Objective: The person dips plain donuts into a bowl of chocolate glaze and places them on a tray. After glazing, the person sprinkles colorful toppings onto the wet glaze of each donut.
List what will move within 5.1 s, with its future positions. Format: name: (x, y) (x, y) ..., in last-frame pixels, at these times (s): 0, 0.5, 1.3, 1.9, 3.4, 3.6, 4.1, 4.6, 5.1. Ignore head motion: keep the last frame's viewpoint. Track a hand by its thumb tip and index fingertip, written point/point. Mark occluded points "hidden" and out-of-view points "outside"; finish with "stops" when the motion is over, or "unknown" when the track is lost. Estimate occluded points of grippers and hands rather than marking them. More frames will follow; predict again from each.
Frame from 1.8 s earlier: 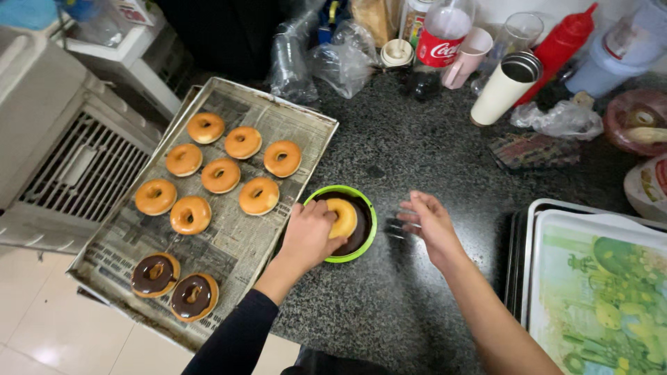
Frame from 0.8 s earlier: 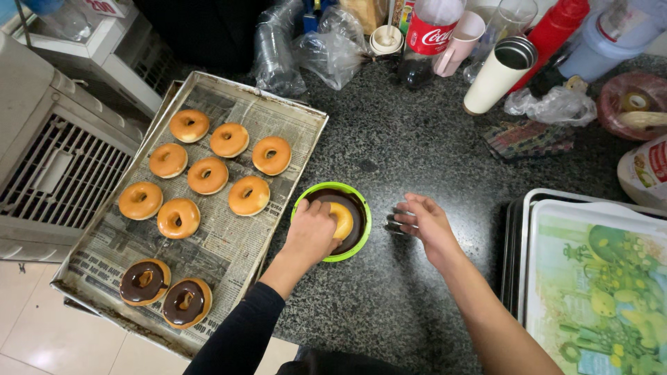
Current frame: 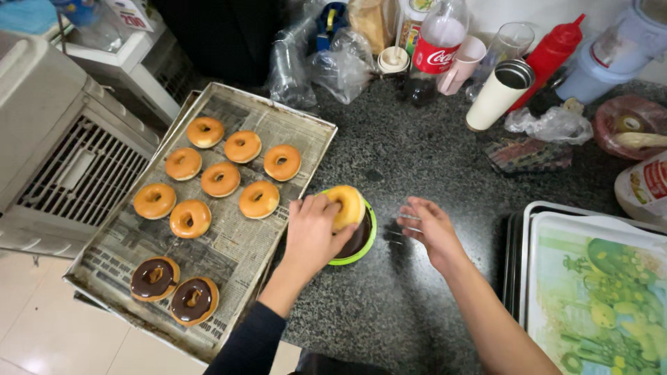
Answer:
ring donut: (344, 207) (339, 215) (183, 232) (113, 249) stops
ring donut: (190, 218) (190, 218) (190, 218) (190, 218) (232, 194) (287, 203) (343, 218) (334, 216) (341, 222)
left hand: (355, 231)/(339, 215) (348, 228)/(333, 219) (153, 242)/(160, 234) (76, 257)/(97, 257) (189, 235)/(176, 205) (273, 243)/(260, 204) (349, 248)/(337, 219) (341, 238)/(330, 218) (344, 243)/(334, 225)
right hand: (415, 203)/(410, 201) (414, 205)/(410, 202) (222, 222)/(208, 208) (148, 230)/(143, 230) (233, 153)/(203, 183) (296, 158)/(267, 194) (365, 177)/(327, 213) (419, 187)/(394, 199) (418, 195)/(398, 206)

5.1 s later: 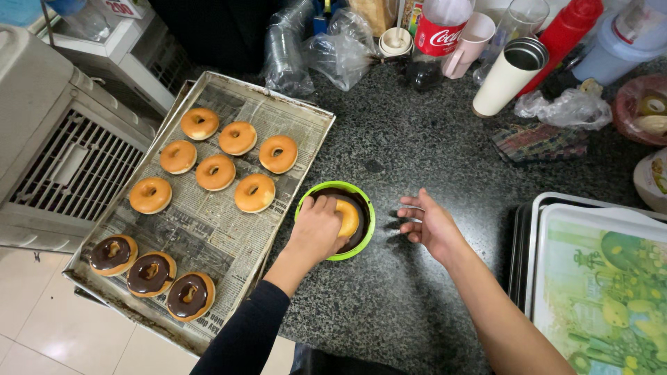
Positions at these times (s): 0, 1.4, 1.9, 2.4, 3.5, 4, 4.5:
ring donut: (342, 219) (338, 216) (316, 202) (229, 220) (227, 253) stops
ring donut: (150, 194) (150, 194) (150, 194) (150, 194) (160, 196) (156, 182) (243, 187)
left hand: (345, 241)/(335, 223) (347, 235)/(334, 219) (305, 207)/(313, 204) (202, 223)/(210, 217) (142, 195)/(136, 200) (162, 183)/(140, 178) (238, 206)/(209, 172)
right hand: (424, 190)/(403, 202) (417, 191)/(400, 200) (402, 183)/(388, 186) (263, 223)/(254, 207) (217, 180)/(212, 181) (197, 184)/(198, 183) (272, 171)/(248, 177)

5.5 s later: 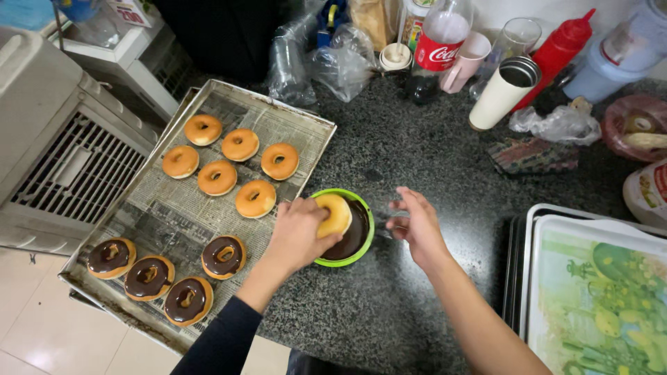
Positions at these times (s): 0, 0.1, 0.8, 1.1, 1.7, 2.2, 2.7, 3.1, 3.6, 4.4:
ring donut: (331, 215) (336, 221) (343, 226) (342, 227) (342, 222) (335, 209) (305, 205) (211, 208) (193, 222) (190, 231)
left hand: (338, 240)/(327, 219) (341, 246)/(330, 227) (346, 251)/(337, 229) (345, 251)/(336, 230) (346, 242)/(335, 227) (346, 228)/(331, 212) (283, 202)/(296, 201) (189, 215)/(197, 208) (173, 211)/(180, 212) (164, 207)/(167, 198)
right hand: (404, 191)/(399, 188) (406, 195)/(404, 195) (412, 204)/(409, 205) (412, 204)/(409, 206) (410, 205)/(408, 209) (415, 205)/(410, 201) (380, 193)/(369, 189) (248, 200)/(240, 190) (230, 210)/(229, 213) (254, 216)/(236, 170)

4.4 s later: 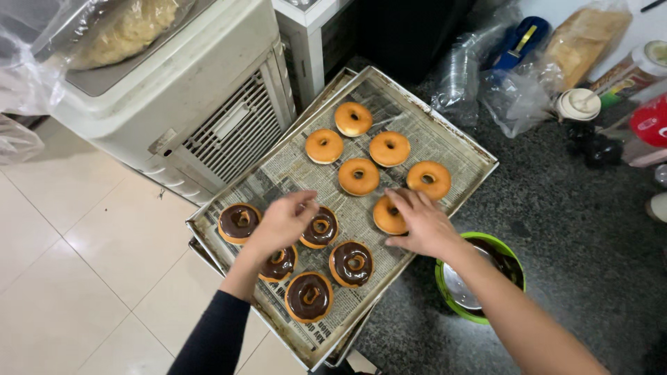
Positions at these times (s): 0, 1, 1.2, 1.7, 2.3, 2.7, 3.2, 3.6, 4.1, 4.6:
ring donut: (392, 214) (534, 275) (536, 276) (488, 280) (481, 286) (479, 285) (512, 278) (504, 284) (467, 253) (328, 196)
left hand: (316, 206)/(314, 193) (544, 303)/(529, 284) (554, 307)/(535, 283) (496, 311)/(489, 285) (487, 314)/(477, 291) (483, 313)/(474, 290) (523, 306)/(507, 283) (518, 310)/(501, 289) (440, 246)/(467, 243) (295, 189)/(300, 186)
right hand: (390, 242)/(388, 187) (564, 305)/(539, 252) (581, 309)/(541, 258) (604, 293)/(560, 284) (575, 299)/(551, 296) (571, 299)/(549, 297) (574, 300)/(554, 296) (599, 298)/(577, 294) (545, 284)/(525, 260) (366, 200)/(354, 181)

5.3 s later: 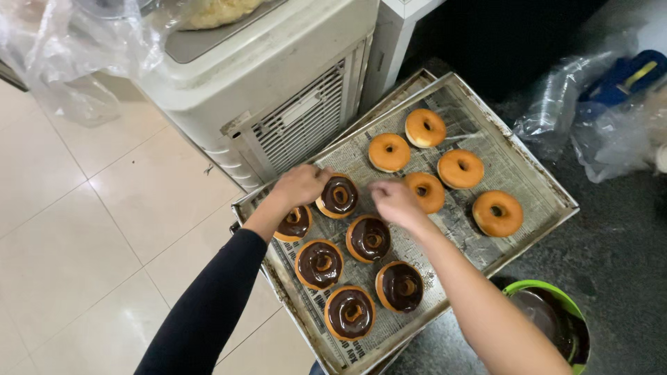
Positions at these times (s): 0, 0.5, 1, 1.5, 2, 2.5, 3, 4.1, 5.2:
ring donut: (423, 192) (413, 194) (471, 222) (619, 352) (556, 353) (535, 348) (534, 350) (584, 370) (461, 264)
left hand: (331, 168)/(318, 178) (348, 188)/(345, 183) (461, 250)/(456, 227) outside/(615, 363) outside/(550, 358) outside/(527, 352) outside/(520, 353) outside/(566, 362) (430, 237)/(433, 237)
right hand: (375, 192)/(370, 185) (409, 224)/(408, 161) (511, 228)/(475, 204) outside/(615, 323) outside outside outside outside (492, 283)/(478, 267)

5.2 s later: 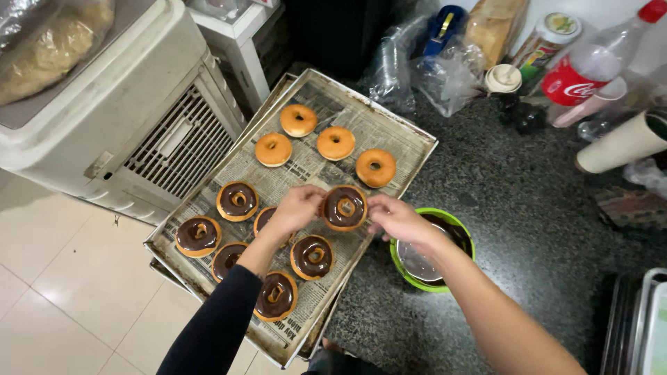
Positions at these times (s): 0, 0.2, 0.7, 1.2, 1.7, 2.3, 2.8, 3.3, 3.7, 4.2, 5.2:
ring donut: (345, 207) (345, 216) (335, 221) stops
ring donut: (273, 149) (273, 149) (273, 149) (275, 140) (352, 169) (476, 243) (460, 240) (435, 257) (436, 259) (434, 260) (439, 250)
left hand: (319, 197)/(326, 196) (327, 206)/(328, 205) (281, 165)/(274, 160) (277, 140)/(256, 133) (357, 189)/(344, 150) (479, 282)/(469, 240) (461, 267)/(445, 238) (430, 280)/(421, 260) (431, 280)/(420, 262) (429, 281)/(418, 263) (436, 259)/(425, 242)
right hand: (373, 214)/(365, 206) (369, 216)/(368, 222) (374, 177)/(365, 173) (345, 149)/(335, 148) (365, 167)/(354, 158) (501, 221)/(456, 225) (509, 230)/(478, 232) (508, 244)/(486, 246) (508, 246)/(487, 249) (507, 248)/(487, 251) (521, 246)/(501, 244)

